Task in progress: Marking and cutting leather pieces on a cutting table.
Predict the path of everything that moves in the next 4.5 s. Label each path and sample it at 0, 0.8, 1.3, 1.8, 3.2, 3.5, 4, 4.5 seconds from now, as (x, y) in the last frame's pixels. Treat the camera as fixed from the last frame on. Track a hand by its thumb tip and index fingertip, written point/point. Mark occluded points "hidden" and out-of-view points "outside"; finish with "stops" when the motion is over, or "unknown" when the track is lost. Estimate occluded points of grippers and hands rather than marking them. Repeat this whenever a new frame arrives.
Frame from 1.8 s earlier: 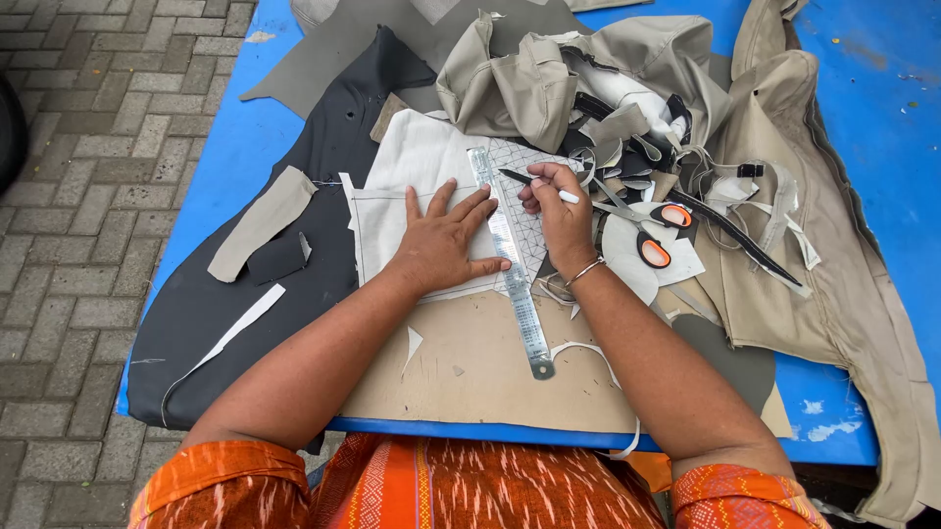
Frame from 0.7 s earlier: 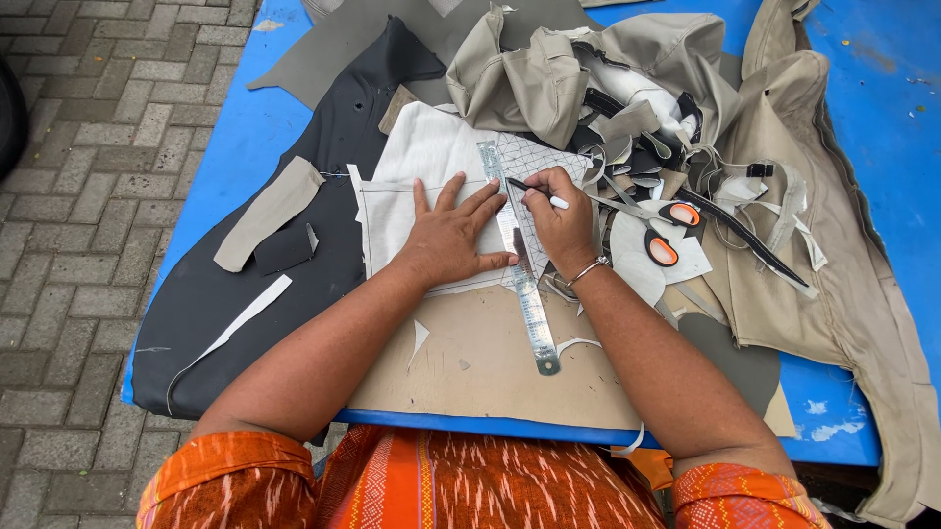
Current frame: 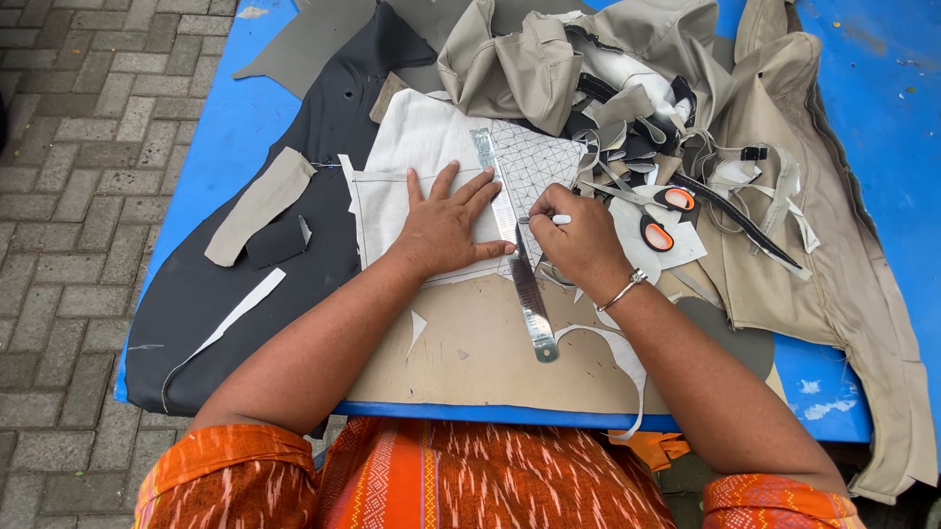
white rectangular leather piece with drawn outline: (434, 228) (430, 232) (429, 164) (423, 186) (438, 128) (420, 96) (399, 69) (408, 75)
black pen with white cap: (544, 220) (545, 228) (548, 227) (469, 224) stops
orange and black handled scissors: (645, 207) (645, 207) (645, 207) (642, 204) (548, 182) (543, 200) (531, 207) (533, 207)
left hand: (517, 245)/(497, 185) (475, 211)/(449, 160) (400, 127)/(382, 114) (393, 188)/(361, 105) (423, 167)/(419, 131) (409, 139)/(398, 86) (391, 125)/(374, 66) (399, 130)/(390, 77)
right hand: (538, 215)/(535, 214) (554, 240)/(535, 214) (553, 240)/(537, 223) (659, 247)/(671, 203) (546, 196)/(539, 175) (536, 222)/(534, 200) (537, 231)/(519, 220) (534, 222)/(517, 213)

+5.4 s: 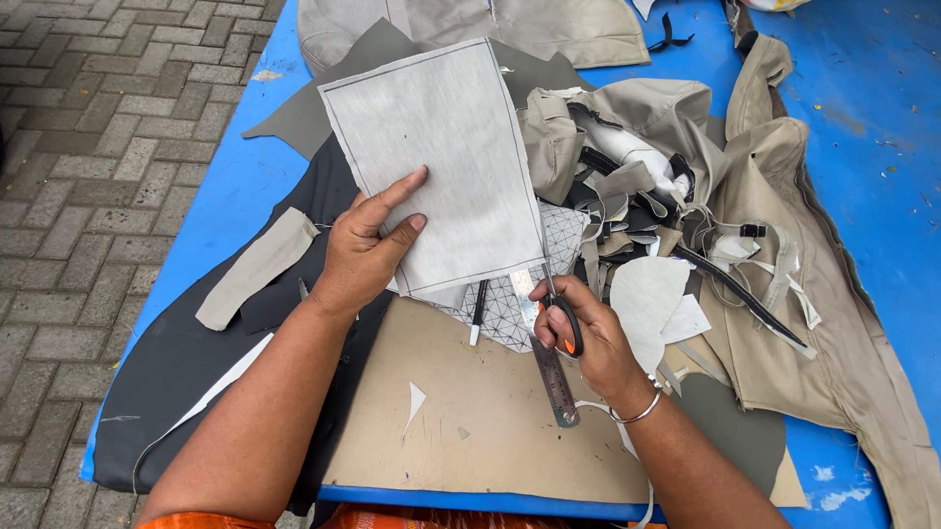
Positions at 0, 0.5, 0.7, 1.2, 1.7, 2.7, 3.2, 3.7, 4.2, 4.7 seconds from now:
white rectangular leather piece with drawn outline: (434, 165) (427, 157) (433, 167) (451, 223) (452, 215) (454, 221) (459, 229) stops
orange and black handled scissors: (551, 291) (549, 292) (549, 294) (527, 295) (539, 288) (531, 294) (534, 293) (540, 293) stops
left hand: (421, 217)/(416, 168) (419, 218)/(404, 164) (429, 227)/(411, 165) (427, 233)/(421, 177) (435, 224)/(415, 161) (437, 232)/(421, 170) (442, 240)/(428, 177) stops
right hand: (552, 307)/(533, 296) (545, 309)/(534, 297) (544, 309)/(532, 297) (524, 303)/(513, 304) (534, 296)/(522, 299) (529, 304)/(514, 302) (534, 299)/(518, 300) stops

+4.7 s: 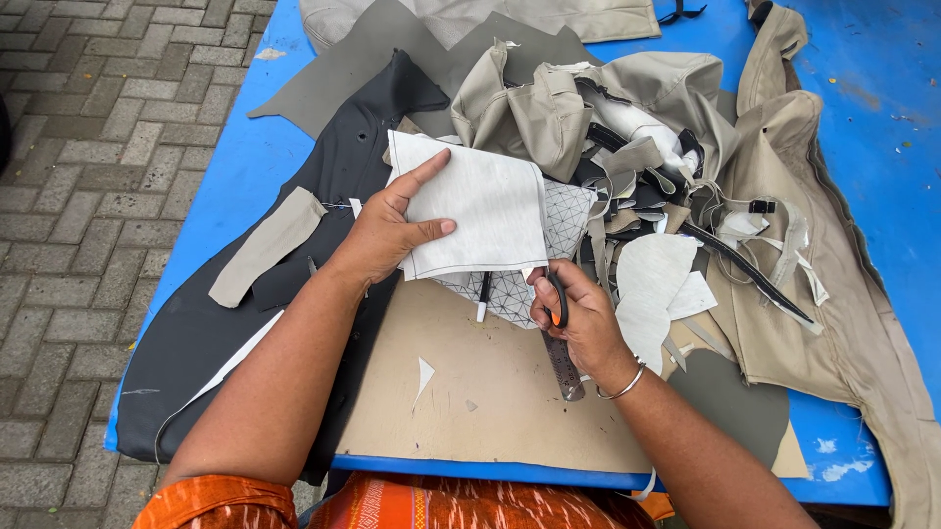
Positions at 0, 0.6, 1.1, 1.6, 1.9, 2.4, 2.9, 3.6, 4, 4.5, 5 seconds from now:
white rectangular leather piece with drawn outline: (470, 207) (475, 216) (479, 225) (482, 234) (482, 240) (481, 243) (483, 245) (486, 247) (487, 247) (487, 253) (491, 254)
orange and black handled scissors: (548, 272) (551, 272) (555, 268) (555, 263) (554, 264) (555, 265) (557, 264) (558, 262) stops
left hand: (452, 223)/(438, 152) (455, 229)/(444, 157) (461, 239)/(454, 165) (464, 249)/(463, 177) (463, 255)/(466, 187) (461, 258)/(464, 186) (462, 261)/(467, 189) (464, 262)/(472, 190) (464, 267)/(476, 194) (466, 271)/(479, 199) (466, 275)/(481, 202)
right hand: (539, 277)/(530, 277) (538, 274)/(527, 272) (546, 274)/(534, 272) (547, 267)/(534, 269) (546, 264)/(534, 270) (546, 267)/(536, 272) (549, 266)/(536, 270) (549, 264)/(538, 268) (550, 263)/(539, 269) stops

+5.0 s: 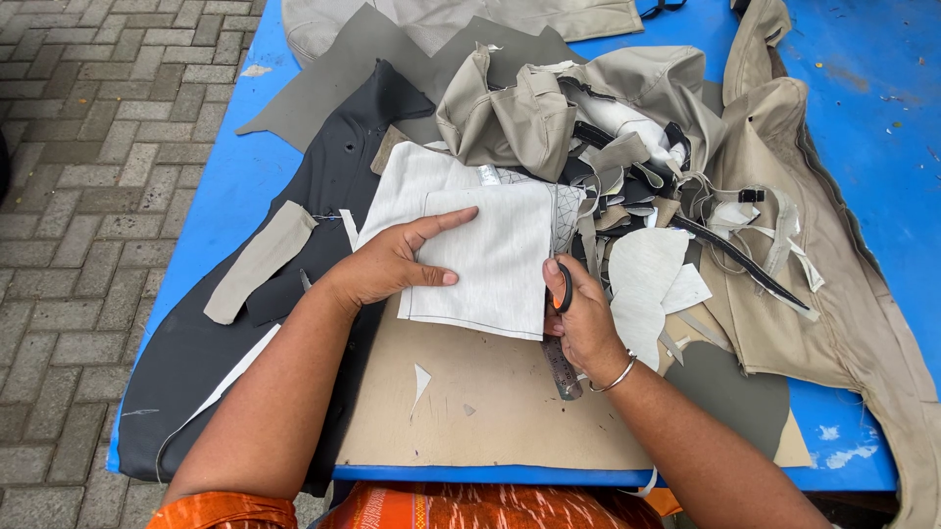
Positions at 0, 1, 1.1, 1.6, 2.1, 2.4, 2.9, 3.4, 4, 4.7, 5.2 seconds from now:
white rectangular leather piece with drawn outline: (481, 259) (482, 259) (482, 261) (467, 256) (476, 243) (479, 240) (482, 241) (485, 242) (484, 241) (485, 238) (480, 250)
left hand: (457, 281)/(469, 207) (454, 289)/(474, 216) (453, 294)/(475, 222) (439, 258)/(436, 174) (463, 248)/(463, 199) (462, 243)/(461, 192) (468, 244)/(468, 193) (467, 249)/(468, 199) stops

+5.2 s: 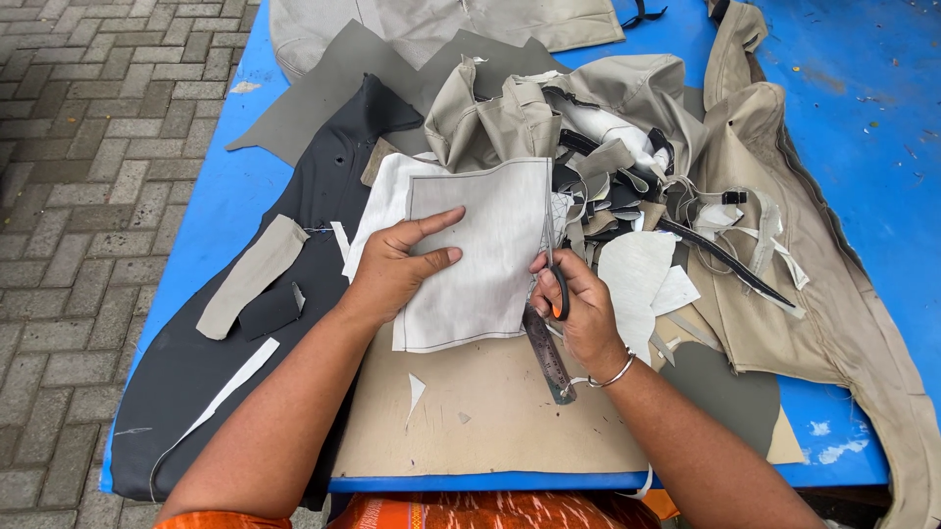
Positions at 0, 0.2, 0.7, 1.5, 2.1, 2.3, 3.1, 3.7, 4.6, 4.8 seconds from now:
white rectangular leather piece with drawn outline: (470, 257) (467, 260) (468, 259) (477, 265) (480, 269) (479, 272) (473, 277) (420, 288) (399, 301) (399, 300)
orange and black handled scissors: (551, 260) (553, 260) (552, 264) (561, 258) (563, 256) (564, 256) (568, 253) (545, 271) (538, 292) (538, 291)
left hand: (462, 254)/(456, 209) (459, 251)/(451, 206) (458, 254)/(445, 204) (465, 261)/(458, 212) (469, 267)/(464, 217) (468, 267)/(465, 216) (466, 277)/(468, 223) (404, 282)/(419, 217) (388, 288)/(411, 228) (386, 289)/(410, 230)
right hand: (543, 272)/(534, 269) (546, 270)/(534, 267) (542, 272)/(531, 263) (550, 266)/(540, 263) (554, 263)/(544, 258) (554, 262)/(544, 260) (557, 260)/(547, 259) (547, 282)/(532, 280) (544, 311)/(529, 304) (544, 313)/(528, 306)

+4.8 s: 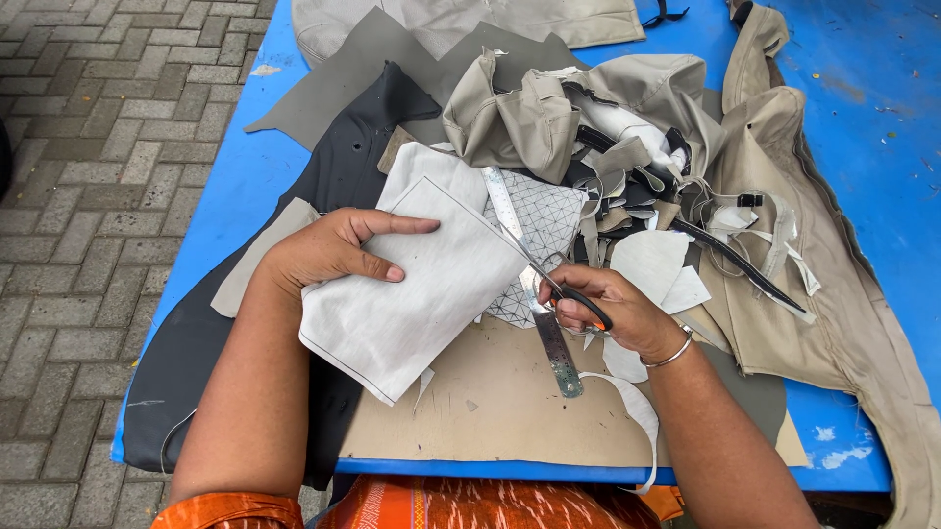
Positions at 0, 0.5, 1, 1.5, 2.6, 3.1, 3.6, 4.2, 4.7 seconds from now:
white rectangular leather piece with drawn outline: (415, 287) (408, 290) (410, 292) (415, 296) (427, 304) (430, 302) (430, 303) (434, 310) (440, 318)
left hand: (403, 275)/(428, 218) (401, 278)/(429, 221) (403, 277)/(433, 221) (410, 283)/(440, 229) (421, 294)/(454, 236) (422, 293)/(453, 234) (425, 298)/(458, 240) (430, 301)/(467, 243) (436, 307)/(475, 252)
right hand: (558, 306)/(541, 299) (555, 310)/(543, 302) (549, 311)/(540, 301) (547, 310)/(537, 302) (548, 310)/(537, 303) (546, 308)/(533, 300) (542, 307)/(530, 299) (539, 308)/(530, 301) (535, 307)/(521, 294)

